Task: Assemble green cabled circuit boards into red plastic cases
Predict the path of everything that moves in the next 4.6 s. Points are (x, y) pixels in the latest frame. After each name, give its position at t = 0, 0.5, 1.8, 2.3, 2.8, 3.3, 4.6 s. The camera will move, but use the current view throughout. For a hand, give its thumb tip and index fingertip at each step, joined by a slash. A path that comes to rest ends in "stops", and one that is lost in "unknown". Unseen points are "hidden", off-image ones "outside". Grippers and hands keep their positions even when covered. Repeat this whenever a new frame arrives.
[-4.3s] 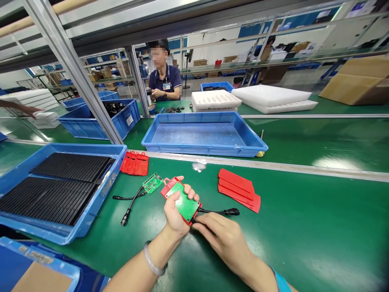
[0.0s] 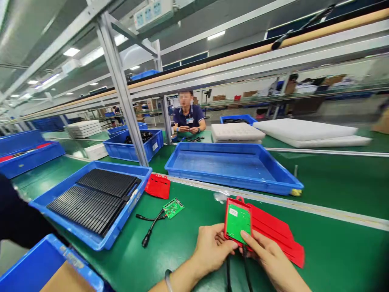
green circuit board with black cables: (238, 224) (227, 236) (214, 223) (222, 229) hidden hidden hidden
red plastic case base: (238, 221) (227, 233) (214, 221) (222, 228) (230, 244) (240, 245) (254, 276)
flat red case lid: (270, 223) (270, 223) (246, 228) (264, 215) (244, 247) (243, 247) (257, 264)
left hand: (242, 245)/(240, 237) (230, 230)/(235, 232) (215, 220)/(217, 220) (223, 225)/(227, 226) (223, 226)/(248, 243) (240, 237)/(250, 244) outside/(262, 271)
right hand: (238, 233)/(233, 235) (230, 243)/(229, 247) (251, 236)/(245, 214) (276, 220)/(272, 219) (249, 228)/(250, 227) (249, 228)/(248, 227) (237, 233)/(239, 251)

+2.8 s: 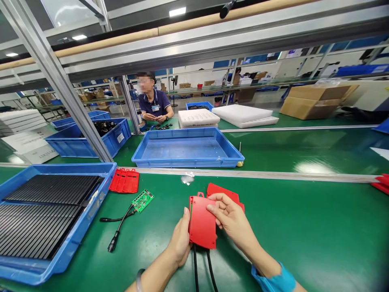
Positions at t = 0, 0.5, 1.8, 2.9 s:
red plastic case base: (193, 221) (201, 220) (211, 245) (191, 234)
flat red case lid: (204, 222) (203, 223) (213, 236) (193, 228)
left hand: (187, 207)/(207, 216) (201, 214)/(209, 216) (217, 263)/(217, 241) (204, 238)/(197, 235)
right hand: (207, 204)/(209, 202) (207, 204)/(208, 202) (199, 211)/(200, 225) (201, 243)/(198, 227)

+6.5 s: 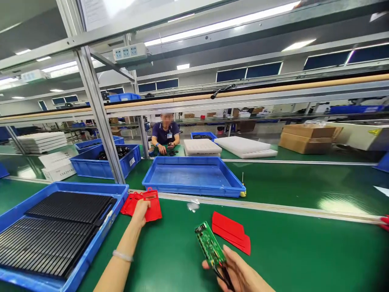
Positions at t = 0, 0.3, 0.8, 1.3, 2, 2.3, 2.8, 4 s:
green circuit board with black cables: hidden (197, 221) (193, 238) (198, 246) (184, 242) stops
red plastic case base: (151, 206) (188, 226) (190, 236) (199, 243) (184, 237) (186, 235) (189, 235) (193, 236)
left hand: (152, 206)/(155, 198) (186, 228)/(187, 207) (191, 227)/(180, 211) (200, 236)/(194, 216) (182, 227)/(182, 223) (182, 229)/(183, 224) (180, 231)/(183, 224) (183, 229)/(187, 223)

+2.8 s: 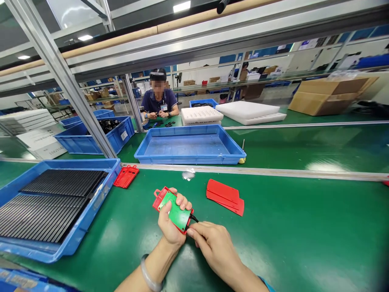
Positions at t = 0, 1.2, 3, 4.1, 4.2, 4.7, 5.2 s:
green circuit board with black cables: (175, 211) (176, 211) (194, 197) (194, 197) (198, 198) (202, 196) (190, 209)
red plastic case base: (173, 209) (175, 209) (193, 195) (193, 194) (198, 196) (202, 195) (190, 207)
left hand: (170, 200)/(174, 193) (173, 198)/(178, 192) (195, 204)/(192, 195) unknown
right hand: (189, 226)/(195, 244) (195, 222)/(195, 229) (196, 211)/(202, 212) (200, 211)/(198, 210) (200, 208)/(200, 206) (203, 205)/(202, 206) (195, 215)/(201, 221)

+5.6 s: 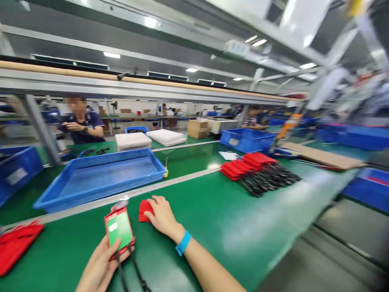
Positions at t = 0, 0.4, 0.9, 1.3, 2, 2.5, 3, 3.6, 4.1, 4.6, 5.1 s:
green circuit board with black cables: (120, 230) (119, 230) (118, 230) (125, 236) hidden hidden hidden hidden hidden hidden hidden
red plastic case base: (119, 230) (119, 229) (118, 228) (125, 233) (132, 236) (135, 235) (136, 237) (133, 249) (139, 259) (125, 242) (125, 245)
flat red case lid: (149, 208) (141, 216) (140, 215) (140, 230) (137, 235) (137, 236) (138, 237) (135, 250) (141, 250) (126, 237) (126, 241)
right hand: (145, 217)/(146, 206) (140, 232)/(140, 209) (144, 210)/(146, 212) (143, 213)/(146, 206) (138, 218)/(140, 212) (139, 219)/(141, 211) (138, 221)/(135, 223) (132, 233)/(125, 233) (133, 232)/(134, 241) (132, 242)/(125, 232) (132, 233)/(135, 240)

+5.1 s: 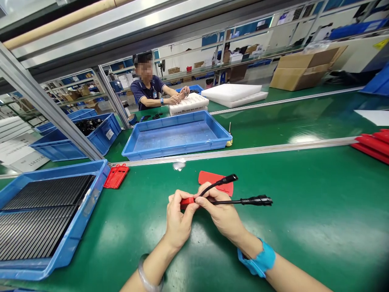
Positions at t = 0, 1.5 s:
left hand: (195, 201)/(193, 200) (180, 196)/(159, 169)

